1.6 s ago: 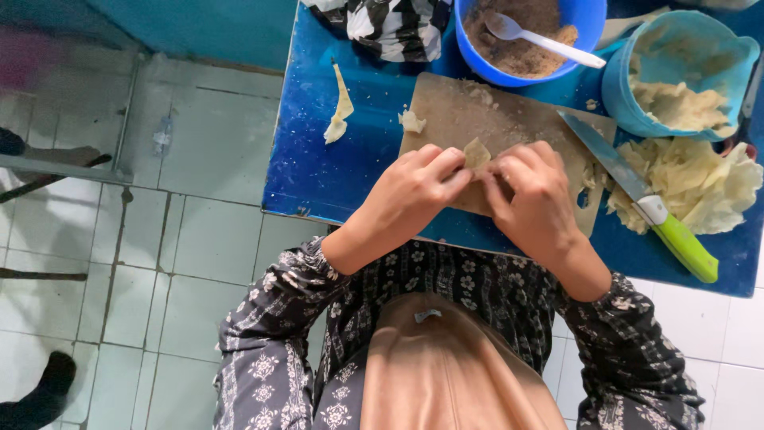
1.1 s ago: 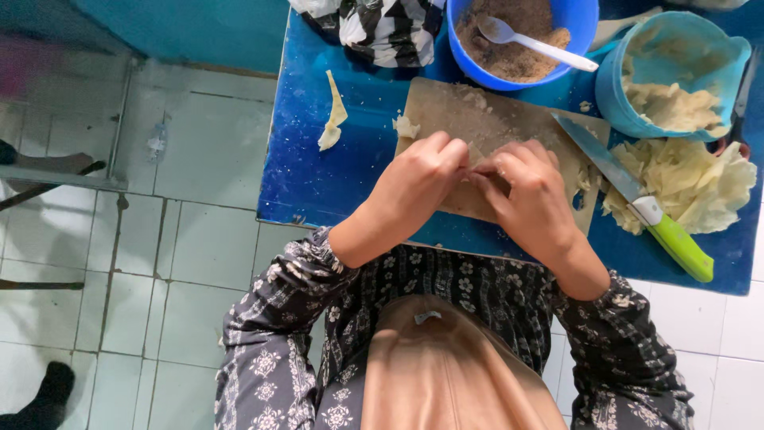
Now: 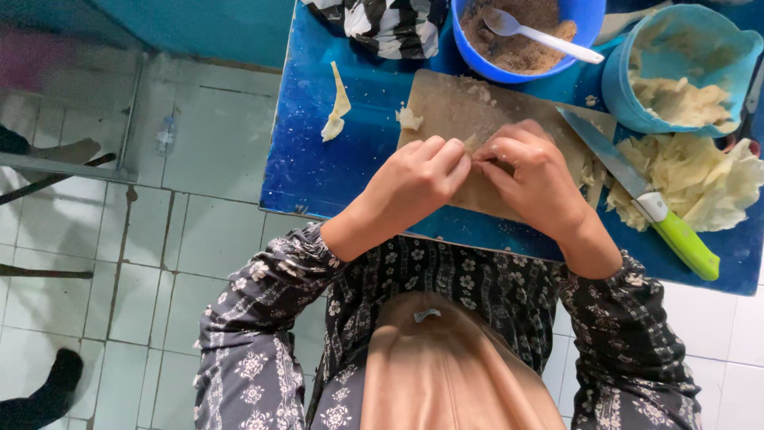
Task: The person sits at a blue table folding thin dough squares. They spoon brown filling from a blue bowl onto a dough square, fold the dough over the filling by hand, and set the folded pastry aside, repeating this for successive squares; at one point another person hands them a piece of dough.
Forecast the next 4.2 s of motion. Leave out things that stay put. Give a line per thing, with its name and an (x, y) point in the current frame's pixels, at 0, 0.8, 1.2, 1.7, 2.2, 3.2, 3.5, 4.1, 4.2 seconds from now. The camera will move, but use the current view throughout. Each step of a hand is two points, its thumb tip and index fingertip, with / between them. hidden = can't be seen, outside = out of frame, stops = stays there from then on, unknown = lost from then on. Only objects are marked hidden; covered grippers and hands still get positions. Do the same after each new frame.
small rolled dough pastry: (470, 150) (467, 151) (472, 151) (480, 142) (479, 146) (488, 108) (474, 136) hidden hidden
left hand: (448, 175)/(458, 160) (452, 158)/(453, 149) (451, 160)/(454, 154) (464, 144)/(457, 135) (452, 158)/(462, 145) (438, 140)/(438, 96) (470, 155)/(473, 125) (432, 233)/(427, 222) (428, 269)/(422, 268)
right hand: (484, 167)/(481, 160) (475, 169)/(478, 160) (479, 169)/(481, 153) (486, 161)/(484, 150) (486, 161)/(484, 147) (502, 110)/(497, 105) (489, 145)/(485, 132) unknown

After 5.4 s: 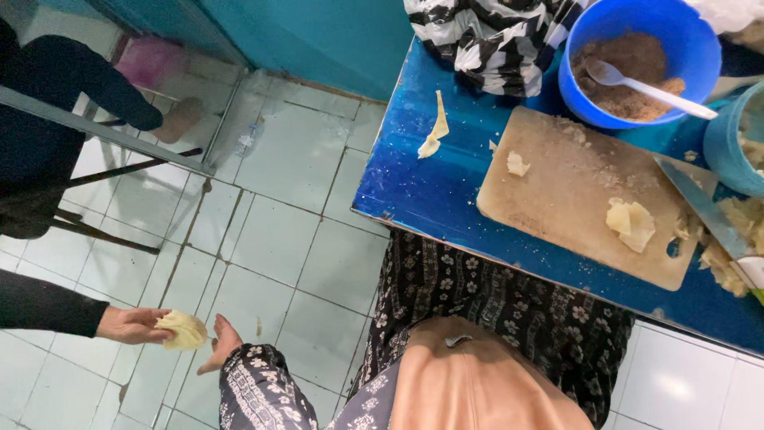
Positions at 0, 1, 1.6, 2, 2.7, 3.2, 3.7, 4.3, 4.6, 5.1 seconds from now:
stack of dough squares: (181, 330) (199, 276) (319, 148) (482, 71) (488, 75) (490, 80) (486, 84) (484, 82) (478, 86) (478, 86)
smaller stack of dough squares: hidden hidden hidden hidden hidden hidden (494, 19) (511, 34) stops
thin dough square: hidden hidden hidden hidden hidden hidden hidden (522, 51) (542, 139) (527, 187)
left hand: (162, 388)/(195, 316) (150, 271)/(157, 235) (274, 128)/(294, 94) (502, 119)/(509, 85) (492, 112)/(486, 58) (477, 99)/(481, 66) (471, 103)/(478, 62) (460, 93)/(464, 69) (526, 161)/(535, 132) (512, 182)/(525, 167)
right hand: (455, 339)/(465, 321) (602, 327)/(600, 307) (759, 335)/(752, 321) outside/(762, 332) (532, 113)/(533, 95) (485, 59)/(489, 15) (495, 9)/outside (520, 34)/(523, 24) (541, 151)/(555, 123) (655, 218)/(657, 192)

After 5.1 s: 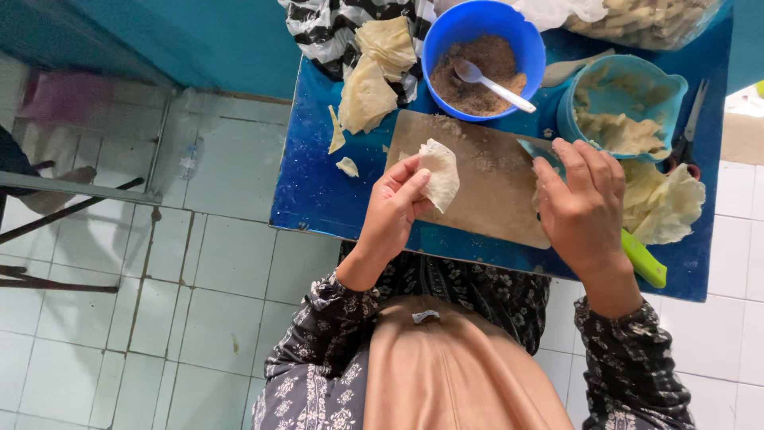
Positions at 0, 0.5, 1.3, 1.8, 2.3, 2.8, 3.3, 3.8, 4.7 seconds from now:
white plastic spoon: (494, 87) (494, 87) (494, 87) (494, 87) (494, 87) (494, 87) (494, 87) (494, 87) (495, 66)
thin dough square: (438, 174) (459, 184) (454, 190) (466, 220) (462, 196) (463, 196) (467, 195) (475, 194) (472, 191)
left hand: (423, 173)/(435, 157) (443, 192)/(445, 179) (447, 200)/(447, 188) (454, 219)/(453, 213) (448, 204)/(442, 204) (439, 210)/(443, 195) (448, 207)/(451, 190) (455, 213)/(460, 196) (453, 195)/(444, 181)
right hand: (541, 186)/(536, 164) (479, 174)/(479, 164) (474, 211)/(471, 192) (487, 216)/(484, 200) (473, 192)/(478, 179) (610, 169)/(613, 158) (546, 198)/(531, 179) (518, 187)/(498, 161) (495, 67)/(499, 56)

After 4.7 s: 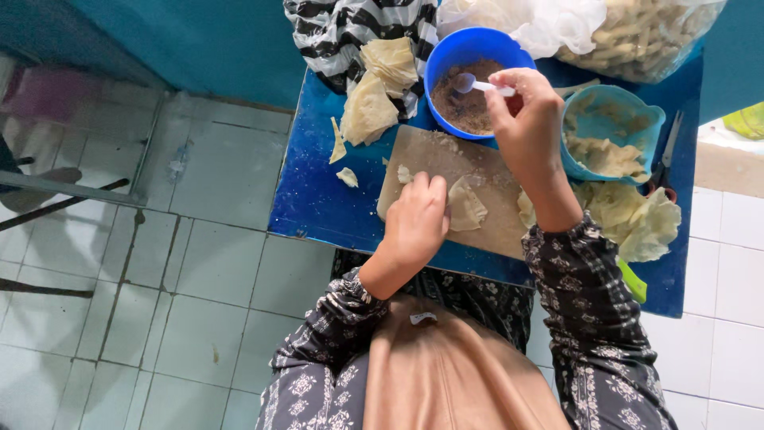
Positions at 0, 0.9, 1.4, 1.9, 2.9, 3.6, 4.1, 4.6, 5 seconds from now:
white plastic spoon: (492, 88) (536, 159) (487, 235) (510, 100) stops
left hand: (445, 209)/(438, 195) (438, 210)/(438, 184) (442, 210)/(438, 182) (448, 211)/(447, 204) (455, 219)/(451, 214) (453, 226)/(450, 221) (459, 243)/(448, 224) (452, 222)/(448, 215) (447, 229)/(446, 221)
right hand: (490, 90)/(494, 79) (596, 169)/(579, 161) (508, 270)/(502, 258) (516, 90)/(513, 82) (485, 216)/(495, 199) (479, 228)/(474, 210) (467, 240)/(465, 225) (469, 223)/(476, 218) (472, 241)/(467, 222)

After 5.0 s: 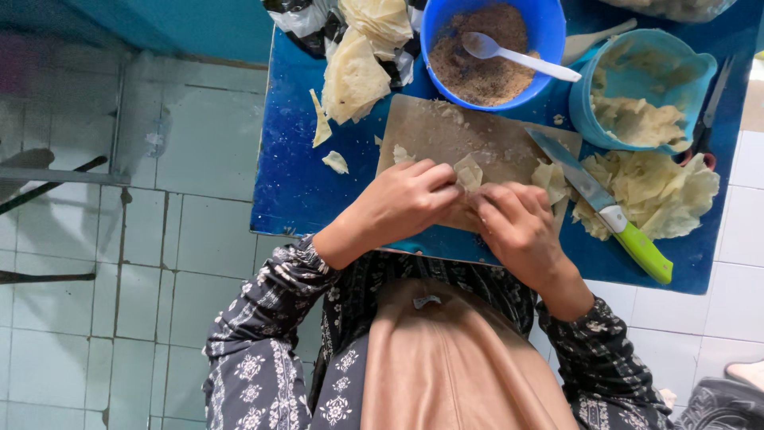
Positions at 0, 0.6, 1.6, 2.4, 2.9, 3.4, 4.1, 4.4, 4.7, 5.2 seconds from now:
thin dough square: (468, 179) (473, 176) (475, 178) (475, 176) (467, 175) (463, 173) (482, 161) (461, 150) (617, 21) hidden
left hand: (451, 207)/(450, 199) (464, 179)/(452, 171) (458, 198)/(469, 191) (468, 189)/(466, 184) (456, 186)/(451, 180) (444, 190)/(451, 181) (462, 171)/(482, 138) (411, 152)/(415, 106) (382, 141)/(363, 97) (369, 117)/(354, 82)
right hand: (479, 217)/(473, 198) (489, 185)/(492, 183) (491, 192)/(502, 163) (481, 203)/(477, 190) (477, 187)/(482, 183) (477, 184)/(479, 176) (483, 171)/(483, 158) (466, 160)/(468, 141) (621, 46)/(632, 42) outside

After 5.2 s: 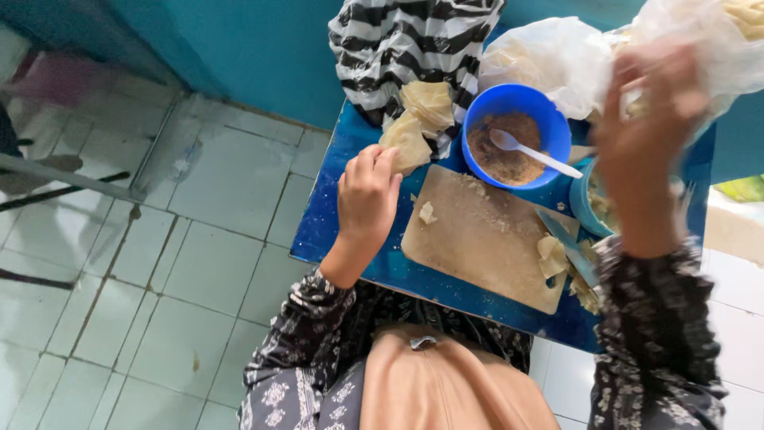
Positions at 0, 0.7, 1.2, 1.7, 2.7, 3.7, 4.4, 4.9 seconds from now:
thin dough square: hidden (431, 178) (470, 242) (414, 228) (479, 240) (485, 240) stops
left hand: (399, 178)/(393, 149) (400, 170)/(422, 171) (459, 247)/(461, 240) (409, 222)/(401, 219) (457, 244)/(459, 237) (465, 245)/(464, 236) (466, 252)/(472, 238) (466, 244)/(466, 240)
right hand: (624, 67)/(623, 64) (443, 175)/(453, 132) (488, 244)/(490, 234) (475, 239)/(481, 237) (562, 231)/(562, 210) (578, 256)/(567, 238) (517, 254)/(494, 225) (516, 254)/(511, 229)

